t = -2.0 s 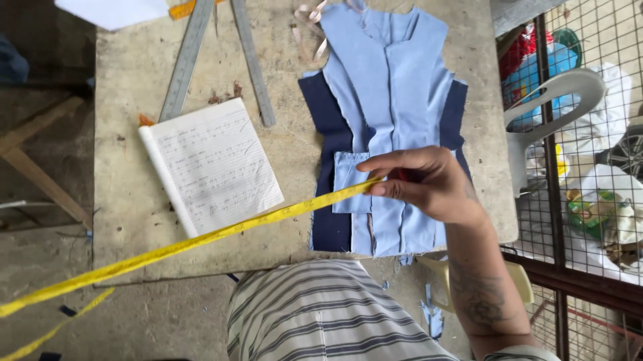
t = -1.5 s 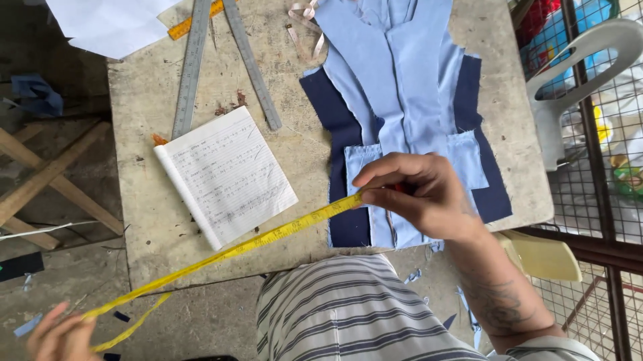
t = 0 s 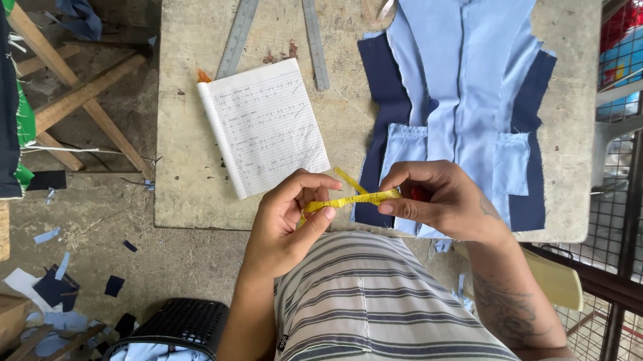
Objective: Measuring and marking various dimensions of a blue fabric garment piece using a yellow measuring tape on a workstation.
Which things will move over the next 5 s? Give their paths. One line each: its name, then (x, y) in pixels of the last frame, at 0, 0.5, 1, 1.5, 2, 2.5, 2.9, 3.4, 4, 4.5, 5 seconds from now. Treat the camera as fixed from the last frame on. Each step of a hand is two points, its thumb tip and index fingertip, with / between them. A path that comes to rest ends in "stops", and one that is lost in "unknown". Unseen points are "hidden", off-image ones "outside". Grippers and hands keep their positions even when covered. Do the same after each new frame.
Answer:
yellow measuring tape: (347, 202) (364, 165) (458, 62) (450, 43) (449, 47) (459, 42) (449, 45) (456, 41) stops
left hand: (335, 209)/(341, 185) (302, 159)/(305, 147) (373, 51)/(381, 44) (366, 41)/(370, 33) (368, 43)/(371, 38) (370, 43)/(374, 35) (363, 44)/(365, 36) (368, 38)/(375, 33) stops
right hand: (380, 208)/(376, 198) (475, 192)/(469, 195) (570, 80)/(568, 81) (552, 49)/(551, 51) (546, 52)/(550, 52) (552, 70)/(555, 52) (541, 71)/(550, 47) (548, 68)/(551, 47) stops

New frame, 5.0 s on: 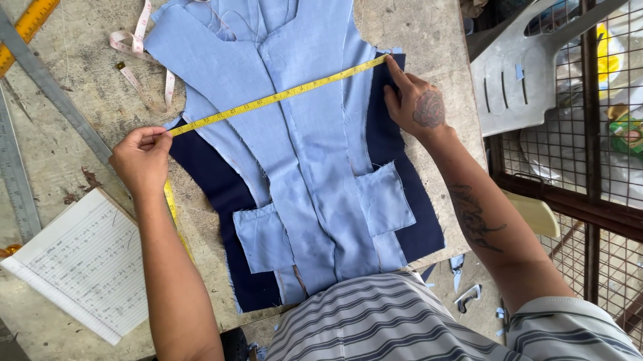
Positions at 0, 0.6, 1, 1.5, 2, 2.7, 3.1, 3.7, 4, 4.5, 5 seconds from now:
yellow measuring tape: (266, 100) (280, 88) (282, 85) (278, 85) (223, 106) (220, 111) (221, 109) (223, 104) (233, 105) (225, 111) (231, 109)
red-orange tailor's chalk: hidden hidden hidden (391, 83) (167, 115) (154, 126) (153, 120) (151, 123) (136, 108) (148, 125) (145, 118)
left hand: (167, 136)/(165, 129) (161, 131)/(162, 130) (161, 132)/(161, 131) (162, 129)/(162, 128) (153, 138)/(152, 141) (156, 140)/(152, 142) (153, 139)/(148, 141) (157, 137)/(153, 137) (154, 139)/(149, 139) (154, 150)/(152, 148) (158, 151)/(157, 149)
right hand: (389, 88)/(388, 56) (391, 86)/(386, 54) (389, 86)/(384, 54) (379, 65)/(382, 39) (166, 122)/(174, 116) (153, 129)/(166, 134) (152, 123)/(167, 128) (153, 130)/(166, 134) (130, 113)/(148, 120) (143, 127)/(160, 133) (145, 120)/(163, 126)

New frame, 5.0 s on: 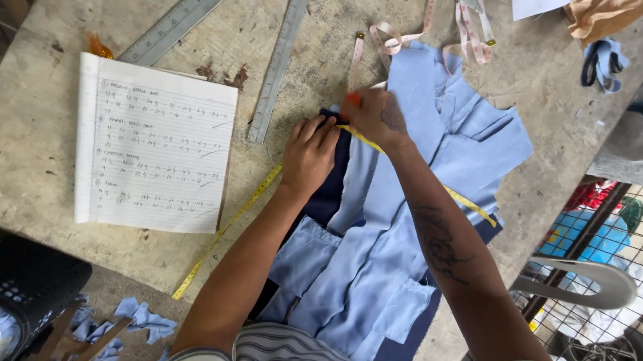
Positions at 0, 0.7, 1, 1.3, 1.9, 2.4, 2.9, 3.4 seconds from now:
yellow measuring tape: (350, 130) (370, 147) (366, 140) (355, 140) (386, 175) (386, 175) (386, 175) (381, 286)
red-orange tailor's chalk: (352, 102) (458, 190) (496, 221) (531, 250) (526, 235) (518, 226) (554, 322) hidden
left hand: (335, 132)/(337, 130) (352, 136)/(352, 138) (355, 137)/(356, 139) (337, 135)/(345, 137) (492, 268)/(510, 249) (489, 263)/(507, 243) (473, 262)/(509, 261) outside
right hand: (351, 103)/(354, 119) (514, 264)/(521, 256) (507, 245)/(522, 235) (525, 248)/(528, 239) (527, 234)/(523, 232) (517, 228)/(514, 223) (545, 306)/(552, 325) outside

